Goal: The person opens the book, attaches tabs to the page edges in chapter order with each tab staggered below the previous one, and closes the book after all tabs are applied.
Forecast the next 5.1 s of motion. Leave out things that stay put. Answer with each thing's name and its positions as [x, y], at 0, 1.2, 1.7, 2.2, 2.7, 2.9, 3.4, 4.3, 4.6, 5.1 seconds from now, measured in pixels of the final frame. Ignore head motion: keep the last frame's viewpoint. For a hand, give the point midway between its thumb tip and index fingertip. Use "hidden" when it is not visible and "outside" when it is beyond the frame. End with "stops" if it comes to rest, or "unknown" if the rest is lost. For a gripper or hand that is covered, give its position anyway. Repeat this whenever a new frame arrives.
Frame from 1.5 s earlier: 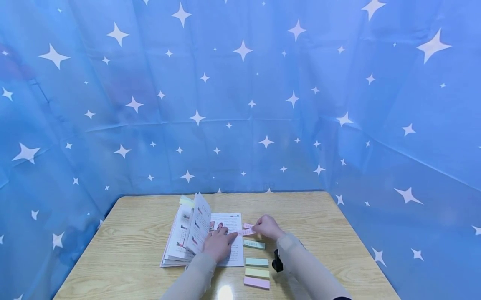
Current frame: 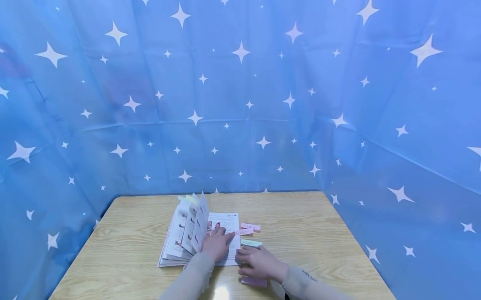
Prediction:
pink sticky tab: [244, 232] [244, 232] [244, 232] [244, 232] [244, 232] [244, 232] [244, 232] [243, 225] [235, 211] [229, 207]
left hand: [238, 239] [242, 239] [244, 234] [244, 239] [236, 255] [235, 258] [235, 255] [235, 245] [234, 237] [235, 236]
right hand: [242, 266] [242, 274] [242, 275] [242, 276] [242, 274] [245, 274] [254, 254] [250, 258] [244, 261] [238, 264]

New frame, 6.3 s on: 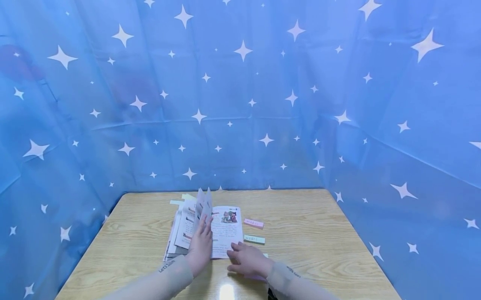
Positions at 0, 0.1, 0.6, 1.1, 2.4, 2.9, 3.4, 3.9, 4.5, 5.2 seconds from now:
pink sticky tab: hidden hidden [170, 216] [172, 230] stops
left hand: [217, 243] [216, 243] [213, 238] [206, 228] [208, 230] unknown
right hand: [232, 262] [232, 262] [232, 262] [232, 262] [212, 252] [214, 252] [213, 244] [213, 231] [213, 221] [214, 218]

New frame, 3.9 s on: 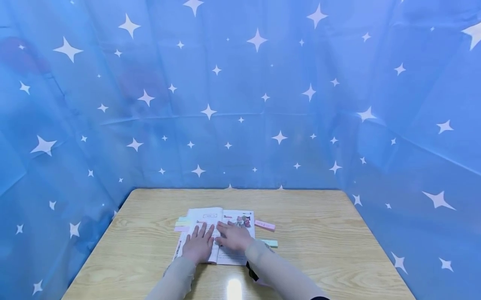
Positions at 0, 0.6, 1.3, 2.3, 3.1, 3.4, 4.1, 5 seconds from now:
right hand: [222, 232] [222, 221] [222, 218] [219, 249] [220, 269] [226, 272] [227, 275] [271, 225]

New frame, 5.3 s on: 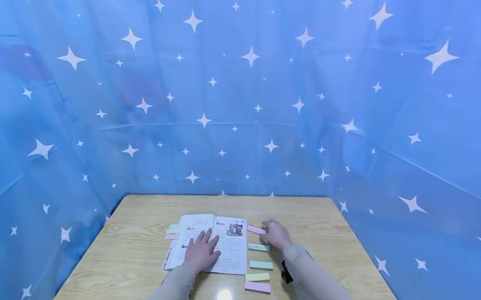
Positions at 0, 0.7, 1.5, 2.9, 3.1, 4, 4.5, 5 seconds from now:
pink sticky tab pad: [256, 230] [257, 231] [259, 227] [240, 231] [240, 232] [239, 231] [238, 233] [235, 233]
right hand: [267, 230] [267, 234] [269, 231] [251, 234] [251, 234] [251, 231] [252, 230] [259, 224]

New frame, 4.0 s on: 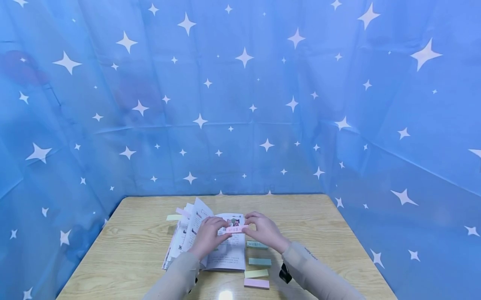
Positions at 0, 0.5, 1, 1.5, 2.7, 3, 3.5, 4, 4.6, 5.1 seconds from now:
pink sticky tab pad: [237, 229] [235, 230] [233, 231] [242, 246] [258, 296] stops
pink sticky tab: hidden [236, 229] [241, 223] [245, 222] [249, 225] [250, 226] [251, 227] [249, 231] [248, 244] [248, 249]
left hand: [237, 231] [236, 231] [233, 234] [242, 249] [254, 297] [253, 298] [254, 299] [250, 254] [244, 245] [244, 252]
right hand: [249, 228] [249, 227] [256, 222] [260, 221] [265, 226] [268, 227] [268, 228] [266, 233] [264, 245] [263, 251]

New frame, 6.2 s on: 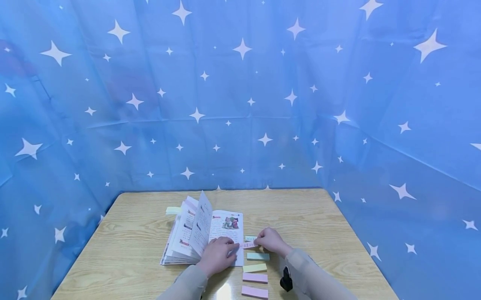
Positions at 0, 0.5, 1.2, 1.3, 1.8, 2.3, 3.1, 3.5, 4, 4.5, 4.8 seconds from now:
left hand: [244, 251] [245, 253] [246, 253] [246, 253] [245, 253] [245, 252] [248, 251] [249, 250] [239, 251] [234, 254] [233, 253]
right hand: [263, 246] [262, 246] [262, 245] [261, 243] [255, 249] [246, 271] [246, 275] [246, 273] [246, 274] [247, 263] [251, 264]

